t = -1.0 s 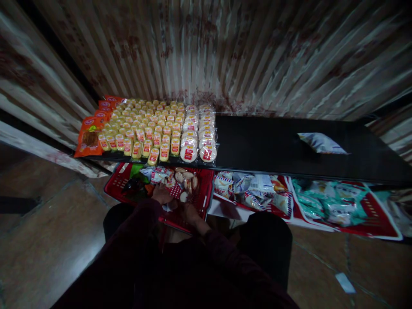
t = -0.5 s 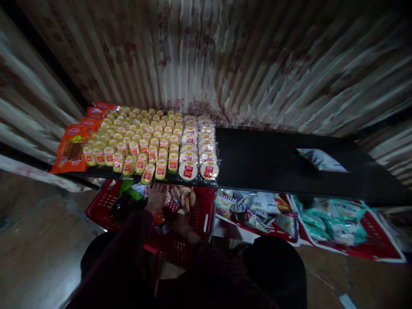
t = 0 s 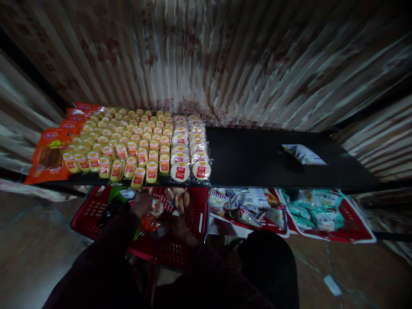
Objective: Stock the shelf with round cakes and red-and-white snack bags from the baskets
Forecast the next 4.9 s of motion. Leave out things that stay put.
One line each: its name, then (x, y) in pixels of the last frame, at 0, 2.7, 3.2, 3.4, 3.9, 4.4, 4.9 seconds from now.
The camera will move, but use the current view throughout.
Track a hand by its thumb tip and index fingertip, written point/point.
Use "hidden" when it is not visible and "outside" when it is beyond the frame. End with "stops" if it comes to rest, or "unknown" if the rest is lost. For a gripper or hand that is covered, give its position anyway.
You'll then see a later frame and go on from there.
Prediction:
red-and-white snack bag: (156, 208) (169, 217) (173, 219) (173, 217) (171, 222) (167, 229) (170, 231)
right hand: (166, 221)/(165, 225) (169, 233)/(172, 214) (173, 232)/(173, 223) (173, 230)/(173, 225) (172, 237)/(172, 223) (174, 239)/(172, 225) (177, 235)/(173, 225)

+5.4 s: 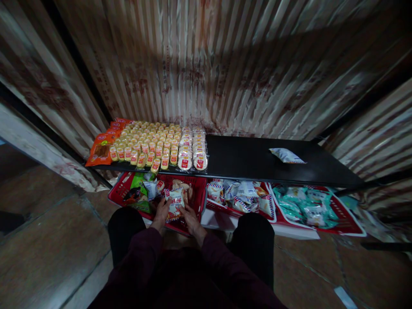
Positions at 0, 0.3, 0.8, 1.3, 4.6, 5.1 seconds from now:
red-and-white snack bag: (174, 203) (175, 203) (174, 203) (174, 204) (178, 194) (172, 195)
left hand: (172, 198)/(172, 199) (173, 198)/(173, 199) (171, 197)/(172, 199) (171, 197)/(172, 199) (164, 207)/(164, 204) (164, 186)/(161, 182)
right hand: (180, 205)/(177, 203) (180, 204)/(178, 203) (179, 206)/(178, 202) (180, 206)/(177, 204) (181, 195)/(182, 203) (169, 207)/(170, 208)

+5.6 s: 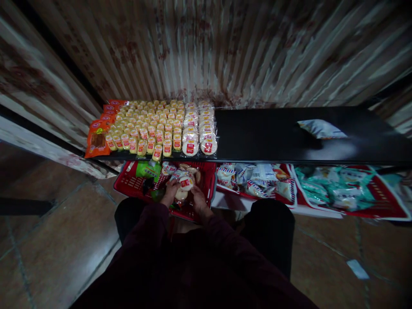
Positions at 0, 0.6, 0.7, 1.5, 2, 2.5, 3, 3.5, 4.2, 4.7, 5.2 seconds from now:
wrapped round cake with red label: (185, 183) (186, 187) (186, 188) (192, 184) (194, 183) (188, 187) (197, 182) (210, 175) (225, 167) (238, 168) (241, 134)

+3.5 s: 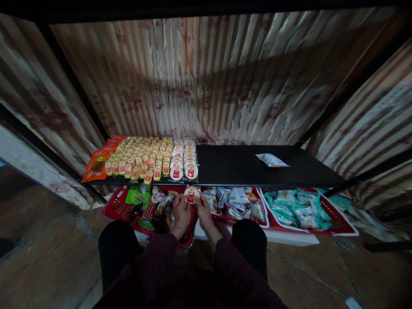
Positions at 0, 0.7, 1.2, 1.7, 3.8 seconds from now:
wrapped round cake with red label: (191, 195) (203, 186) (214, 188) (214, 161) (201, 142)
left hand: (187, 203)/(189, 197) (196, 198)/(200, 190) (204, 199)/(209, 190) (209, 172)/(211, 166) (206, 146)/(208, 147)
right hand: (195, 198)/(194, 195) (207, 188)/(205, 188) (218, 190)/(214, 189) (218, 163)/(216, 164) (205, 147)/(205, 145)

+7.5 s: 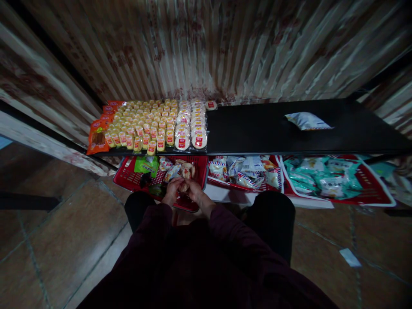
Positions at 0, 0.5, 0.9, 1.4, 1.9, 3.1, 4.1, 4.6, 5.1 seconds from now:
wrapped round cake with red label: (183, 186) (183, 181) (181, 182) (181, 178) (186, 176) (223, 172) (219, 162) (230, 153) (225, 153)
left hand: (182, 181)/(181, 180) (179, 182)/(175, 177) (177, 178)/(176, 177) (180, 182)/(177, 180) (180, 181)/(178, 177) (219, 176)/(216, 168) (222, 169)/(221, 164) (226, 162)/(225, 152) (221, 161)/(218, 152)
right hand: (185, 179)/(184, 178) (185, 181)/(186, 176) (185, 182)/(185, 175) (187, 174)/(190, 173) (190, 180)/(194, 175) (227, 167)/(229, 166) (227, 168)/(226, 164) (230, 157)/(227, 153) (234, 155)/(229, 151)

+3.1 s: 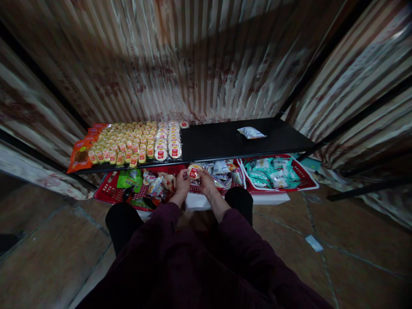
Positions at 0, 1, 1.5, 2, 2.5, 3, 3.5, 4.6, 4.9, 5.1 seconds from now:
wrapped round cake with red label: (194, 173) (189, 165) (197, 158) (195, 159) (194, 157) (194, 153) (194, 150) (193, 143) (193, 140) (192, 139)
left hand: (191, 177)/(188, 171) (193, 171)/(192, 167) (195, 165)/(194, 158) (193, 166)/(190, 158) (188, 164)/(190, 158) (187, 158)/(190, 154) (187, 156)/(190, 152) (191, 153)/(192, 146) (193, 151)/(193, 143) (193, 148)/(193, 141)
right hand: (196, 169)/(198, 168) (196, 169)/(195, 167) (197, 160)/(195, 158) (200, 159)/(198, 157) (199, 158)/(200, 156) (199, 153)/(200, 152) (198, 152)/(199, 150) (197, 145)/(197, 144) (198, 143)/(197, 142) (197, 142)/(197, 139)

